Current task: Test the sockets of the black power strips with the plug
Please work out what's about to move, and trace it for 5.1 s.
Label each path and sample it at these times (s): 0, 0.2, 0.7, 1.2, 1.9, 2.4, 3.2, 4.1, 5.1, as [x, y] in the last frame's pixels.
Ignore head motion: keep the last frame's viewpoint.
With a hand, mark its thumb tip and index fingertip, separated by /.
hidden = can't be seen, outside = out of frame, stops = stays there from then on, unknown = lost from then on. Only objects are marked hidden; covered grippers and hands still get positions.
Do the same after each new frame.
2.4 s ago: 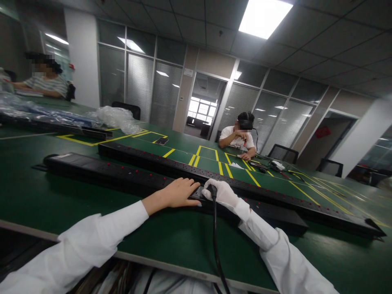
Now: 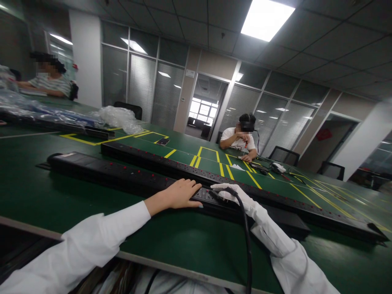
black plug with cord: [217, 193] [219, 193] [223, 194] [225, 193] [228, 196] [228, 195] [229, 192] [230, 193] [229, 197]
right hand: [222, 192]/[214, 186] [223, 192]/[215, 187] [219, 196]/[213, 187] [220, 194]/[215, 186] [222, 195]/[217, 188] [220, 194]/[216, 188] [221, 191]/[216, 188] [224, 195]/[218, 190] [224, 197]/[225, 193]

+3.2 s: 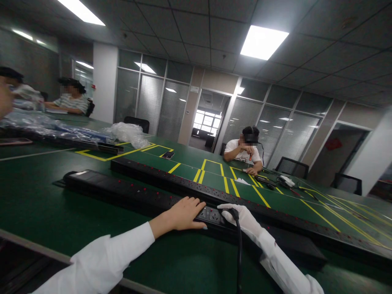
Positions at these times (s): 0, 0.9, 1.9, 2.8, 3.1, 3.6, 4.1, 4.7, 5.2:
black plug with cord: [233, 214] [234, 215] [232, 220] [233, 220] [233, 221] [232, 221] [228, 220] [219, 223] [218, 223]
left hand: [205, 228]/[206, 204] [207, 228]/[207, 205] [207, 228]/[208, 206] [207, 229]/[209, 207] [207, 229]/[209, 208] [223, 234]/[219, 212] [218, 233]/[215, 211] [214, 233]/[212, 211] [214, 231]/[210, 214]
right hand: [224, 213]/[219, 208] [228, 217]/[222, 211] [227, 219]/[229, 214] [227, 219]/[230, 214] [227, 220]/[229, 215] [231, 224]/[229, 215] [225, 224]/[224, 209] [220, 223]/[214, 207] [220, 224]/[213, 210]

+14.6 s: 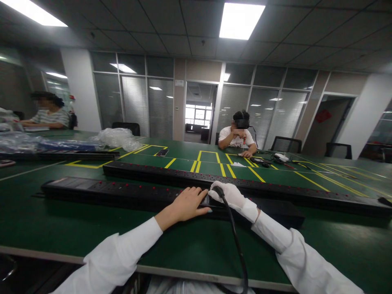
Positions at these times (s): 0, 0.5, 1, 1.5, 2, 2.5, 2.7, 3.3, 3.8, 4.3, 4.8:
black plug with cord: [218, 191] [217, 191] [220, 190] [228, 192] [232, 193] [231, 192] [231, 193] [228, 197] [219, 196] stops
right hand: [211, 192]/[213, 189] [210, 191]/[212, 187] [212, 189]/[214, 188] [219, 189]/[222, 189] [224, 190]/[226, 188] [225, 190]/[226, 190] [224, 190]/[226, 190] [223, 194]/[225, 193] [212, 195]/[217, 190] [210, 194]/[214, 191] [211, 202]/[215, 192]

